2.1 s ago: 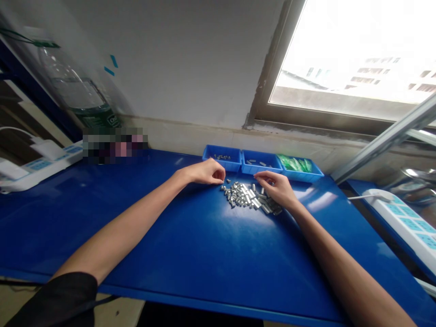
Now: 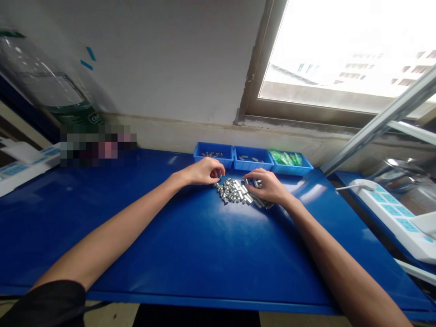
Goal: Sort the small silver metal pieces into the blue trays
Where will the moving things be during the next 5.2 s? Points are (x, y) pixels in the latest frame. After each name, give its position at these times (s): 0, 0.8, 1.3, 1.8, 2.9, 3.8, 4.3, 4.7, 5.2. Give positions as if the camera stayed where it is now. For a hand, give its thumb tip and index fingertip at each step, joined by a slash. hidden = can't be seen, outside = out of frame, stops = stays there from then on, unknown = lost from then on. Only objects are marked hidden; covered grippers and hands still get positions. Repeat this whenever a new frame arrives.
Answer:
short silver metal piece: (220, 175) (215, 147) hidden hidden hidden hidden hidden hidden hidden
silver metal tube: (246, 181) (249, 173) (247, 177) (250, 158) hidden hidden hidden hidden hidden
silver metal tube: hidden hidden hidden hidden hidden (241, 177) (241, 155) hidden hidden
left hand: (217, 180)/(224, 178) (217, 151)/(216, 147) (224, 172)/(228, 171) (223, 178)/(233, 176) (219, 177)/(224, 178) (217, 189)/(221, 179) (214, 183)/(216, 184) (214, 180)/(218, 181) (214, 177)/(218, 179)
right hand: (249, 186)/(242, 181) (248, 178)/(247, 172) (249, 177)/(248, 174) (254, 170)/(254, 158) (242, 183)/(238, 182) (242, 178)/(239, 176) (248, 168)/(248, 156) (247, 170)/(245, 165) (246, 171)/(244, 168)

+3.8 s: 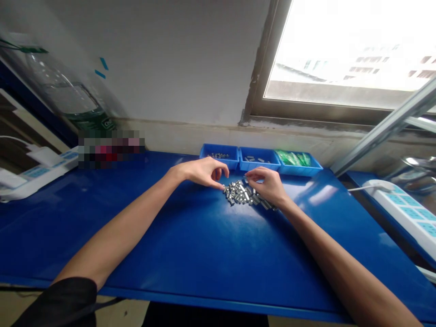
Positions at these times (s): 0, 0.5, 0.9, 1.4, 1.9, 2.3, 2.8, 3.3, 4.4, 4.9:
silver metal tube: (247, 178) (247, 156) hidden hidden hidden hidden hidden hidden hidden hidden
short silver metal piece: hidden (222, 183) (223, 177) (222, 177) (216, 179) (222, 179) (224, 153) hidden hidden hidden
short silver metal piece: hidden hidden hidden hidden hidden hidden hidden hidden (229, 177) (225, 155)
left hand: (223, 190)/(227, 181) (220, 184)/(222, 185) (220, 181)/(224, 182) (220, 178)/(224, 180) (219, 174)/(225, 174) (220, 181)/(223, 181) (225, 157)/(226, 154) (231, 179)/(237, 178) (223, 179)/(231, 179) (227, 159)/(227, 155)
right hand: (248, 179)/(245, 177) (255, 169)/(254, 157) (254, 171)/(251, 166) (253, 172)/(250, 169) (254, 173)/(251, 171) (254, 174)/(251, 172) (251, 186)/(247, 182) (252, 183)/(246, 180) (252, 173)/(254, 172) (258, 169)/(256, 159)

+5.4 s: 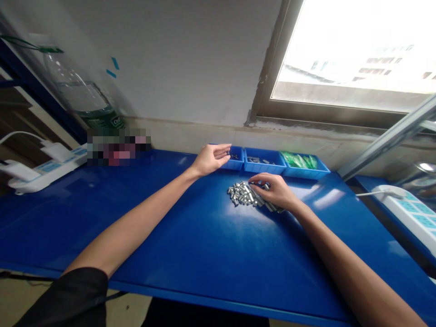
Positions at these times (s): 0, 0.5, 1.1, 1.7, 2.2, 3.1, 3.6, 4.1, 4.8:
short silver metal piece: hidden hidden hidden (233, 179) (234, 176) (236, 169) hidden hidden hidden
short silver metal piece: hidden hidden hidden hidden hidden hidden (251, 179) (246, 177) (224, 154)
left hand: (233, 159)/(233, 147) (235, 179)/(240, 178) (234, 182)/(246, 184) (231, 179)/(237, 182) (229, 180)/(234, 181) (237, 168)/(241, 167) (238, 184)/(241, 180) (247, 181)/(247, 177) (227, 149)/(225, 148)
right hand: (252, 186)/(248, 184) (253, 185)/(250, 184) (253, 186)/(250, 182) (262, 168)/(264, 156) (259, 172)/(256, 168) (250, 184)/(248, 185) (250, 180)/(250, 181) (249, 180)/(248, 177) (260, 179)/(263, 177)

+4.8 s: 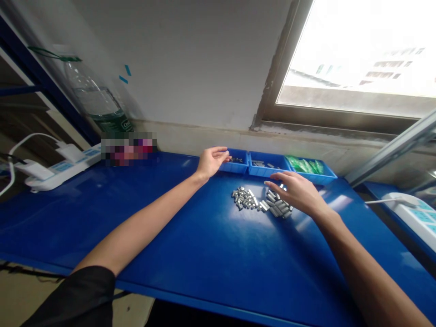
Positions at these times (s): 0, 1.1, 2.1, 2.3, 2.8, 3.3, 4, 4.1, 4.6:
pile of small silver metal pieces: (261, 201) (255, 193) (253, 190) stops
short silver metal piece: hidden hidden hidden (229, 186) (230, 179) (235, 152) hidden hidden hidden
left hand: (233, 152)/(230, 151) (246, 202)/(250, 187) (232, 192)/(234, 182) (230, 189)/(232, 180) (232, 184)/(234, 175) (238, 155)/(235, 151) (241, 187)/(247, 183) (242, 186)/(247, 183) (244, 184)/(247, 181)
right hand: (266, 184)/(268, 182) (256, 204)/(255, 192) (255, 200)/(253, 184) (255, 200)/(253, 184) (256, 197)/(254, 185) (259, 194)/(255, 185) (269, 184)/(270, 182) (269, 184)/(270, 182) (275, 184)/(275, 185)

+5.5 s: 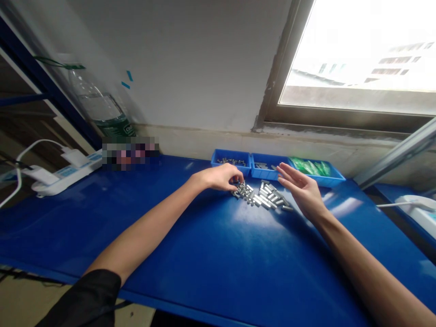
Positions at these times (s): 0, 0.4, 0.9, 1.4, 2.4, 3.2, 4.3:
silver metal tube: hidden hidden hidden hidden (281, 190) (281, 188) (279, 176)
left hand: (236, 190)/(243, 185) (235, 188)/(241, 185) (236, 186)/(241, 186) (244, 182)/(246, 179) (229, 190)/(234, 186) (235, 188)/(240, 186) (237, 182)/(245, 182)
right hand: (280, 180)/(280, 165) (274, 190)/(274, 189) (277, 188)/(275, 188) (278, 191)/(277, 190) (281, 192)/(280, 189) (279, 189)/(278, 187) (281, 180)/(282, 174)

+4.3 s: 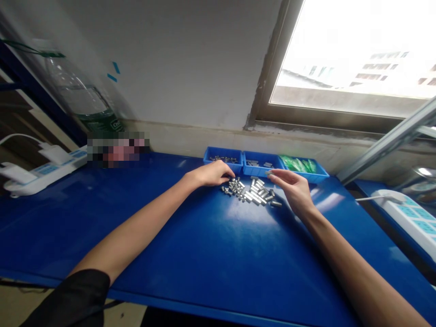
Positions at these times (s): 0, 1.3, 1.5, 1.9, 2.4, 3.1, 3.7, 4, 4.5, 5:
silver metal tube: hidden (267, 181) (270, 180) (268, 181) (268, 165) hidden hidden hidden hidden hidden
short silver metal piece: hidden hidden (223, 190) (224, 187) (227, 182) (232, 159) hidden hidden hidden hidden
silver metal tube: hidden hidden hidden hidden hidden hidden (269, 186) (270, 184) (268, 164) hidden
left hand: (229, 180)/(236, 179) (231, 175)/(232, 172) (220, 193)/(225, 184) (222, 191)/(223, 189) (225, 185)/(226, 184) (237, 160)/(232, 157) (238, 168)/(240, 166) (237, 177)/(238, 173) (228, 184)/(239, 182) (228, 183)/(235, 182)
right hand: (270, 177)/(271, 171) (269, 181)/(267, 184) (273, 180)/(273, 183) (269, 182)/(269, 180) (271, 176)/(272, 166) (269, 182)/(267, 180) (269, 187)/(269, 185) (270, 187)/(267, 183) (271, 176)/(272, 166) (265, 190)/(265, 190)

